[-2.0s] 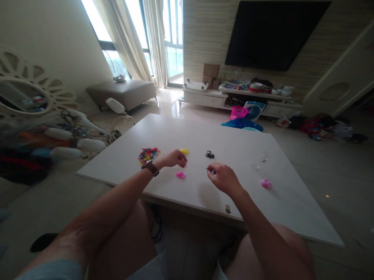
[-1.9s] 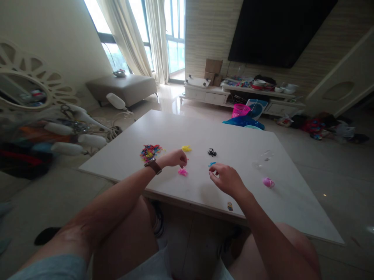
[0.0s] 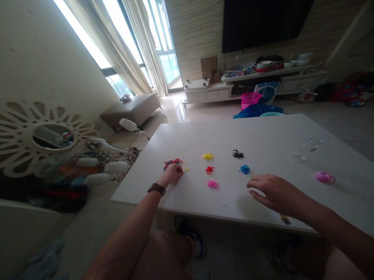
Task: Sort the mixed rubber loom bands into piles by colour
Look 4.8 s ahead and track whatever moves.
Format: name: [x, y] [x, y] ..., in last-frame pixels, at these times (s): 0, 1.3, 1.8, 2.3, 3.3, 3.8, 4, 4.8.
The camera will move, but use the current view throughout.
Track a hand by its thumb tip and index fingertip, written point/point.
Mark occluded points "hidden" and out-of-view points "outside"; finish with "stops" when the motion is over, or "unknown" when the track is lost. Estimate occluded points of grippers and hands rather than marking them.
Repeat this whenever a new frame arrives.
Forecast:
blue loom band: hidden [209, 163] [234, 170] [235, 167] [247, 168] hidden hidden hidden
left hand: [181, 174]/[182, 175] [209, 163]/[210, 162] [235, 169]/[234, 166] [236, 168]/[233, 166] [212, 154]/[209, 153] [207, 154]/[205, 153] [207, 154]/[205, 153] [178, 162]/[175, 161]
right hand: [251, 190]/[250, 193] [252, 195]/[252, 200] [245, 191]/[232, 171] [242, 180]/[232, 171] [251, 175]/[246, 171] [251, 173]/[248, 172] [252, 174]/[248, 173] [252, 188]/[247, 186]

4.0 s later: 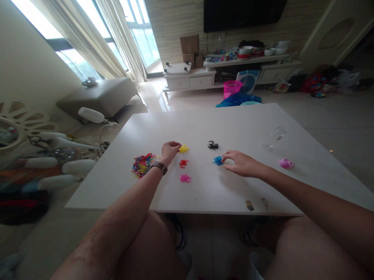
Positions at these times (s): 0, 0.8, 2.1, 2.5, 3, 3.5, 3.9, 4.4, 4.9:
left hand: [183, 146]/[181, 146] [149, 158]/[147, 156] [150, 162]/[150, 161] [150, 161]/[150, 160] [150, 160]/[150, 159] [152, 157]/[150, 158] [152, 154]/[150, 158] [151, 158]/[150, 158] [152, 165]/[154, 163]
right hand: [224, 165]/[221, 165] [221, 181]/[217, 179] [222, 181]/[218, 180] [221, 184]/[218, 182] [221, 186]/[218, 184] [221, 188]/[218, 186] [221, 189]/[218, 188] [222, 190]/[218, 189] [223, 193]/[218, 191]

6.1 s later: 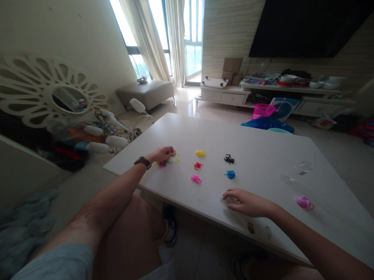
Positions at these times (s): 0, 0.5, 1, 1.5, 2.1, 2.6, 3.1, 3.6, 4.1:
blue loom band: hidden hidden hidden hidden [219, 176] [222, 179] [223, 178] [223, 177] [230, 172]
left hand: [171, 158]/[172, 155] [170, 157]/[173, 153] [173, 157]/[174, 157] [186, 157]/[185, 157] [224, 181]/[221, 174] [224, 183]/[223, 177] [215, 182]/[215, 175] [196, 175]/[199, 174] [203, 174]/[205, 174]
right hand: [229, 207]/[223, 202] [229, 207]/[223, 202] [229, 207]/[223, 202] [225, 199]/[220, 196] [220, 179]/[216, 178] [223, 182]/[219, 182] [228, 179]/[224, 180] [230, 178]/[226, 179] [232, 173]/[230, 173]

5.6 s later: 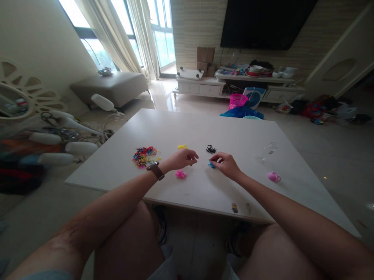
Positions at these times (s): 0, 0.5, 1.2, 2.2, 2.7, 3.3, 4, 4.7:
black loom band: hidden [206, 164] [205, 165] [220, 154] [220, 153] [215, 145] hidden hidden
left hand: [197, 162]/[198, 161] [205, 166]/[205, 166] [203, 164]/[204, 165] [172, 147]/[173, 147] [157, 145]/[158, 145] [147, 146]/[148, 145] [144, 149]/[145, 148] [146, 152]/[147, 151]
right hand: [211, 161]/[210, 161] [206, 164]/[208, 165] [206, 166]/[206, 169] [220, 158]/[219, 156] [220, 157]/[219, 154] [215, 147]/[216, 143] [216, 145]/[215, 141] [220, 163]/[220, 152]

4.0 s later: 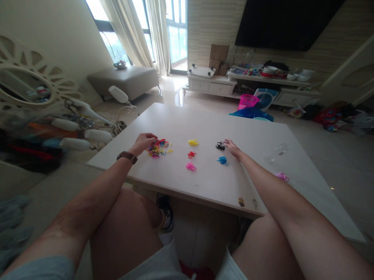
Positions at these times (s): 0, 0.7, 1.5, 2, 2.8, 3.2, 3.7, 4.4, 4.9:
left hand: [158, 141]/[158, 140] [160, 143]/[160, 142] [164, 149]/[166, 147] stops
right hand: [225, 143]/[224, 139] [228, 160]/[228, 150] [232, 170]/[230, 159] stops

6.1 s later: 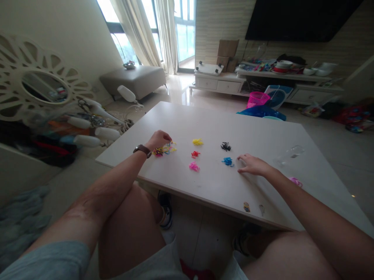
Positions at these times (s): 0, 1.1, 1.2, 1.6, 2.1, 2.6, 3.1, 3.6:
black loom band: [170, 145] [183, 145] [190, 147] [208, 157] [213, 157] [226, 150] hidden hidden
yellow loom band: hidden [184, 145] [190, 146] [209, 156] [209, 154] [204, 155] [206, 156] [212, 154]
left hand: [170, 142]/[172, 142] [183, 146]/[182, 144] [189, 148]/[188, 146] [208, 157]/[208, 155] [210, 155]/[209, 153] [206, 156]/[204, 154] [206, 156]/[206, 155] [214, 158]/[212, 155]
right hand: [239, 170]/[237, 160] [235, 167]/[233, 158] [227, 165]/[224, 157] [215, 174]/[208, 156] [220, 166]/[212, 157] [227, 155]/[226, 145] [220, 162]/[214, 154] [218, 164]/[211, 154]

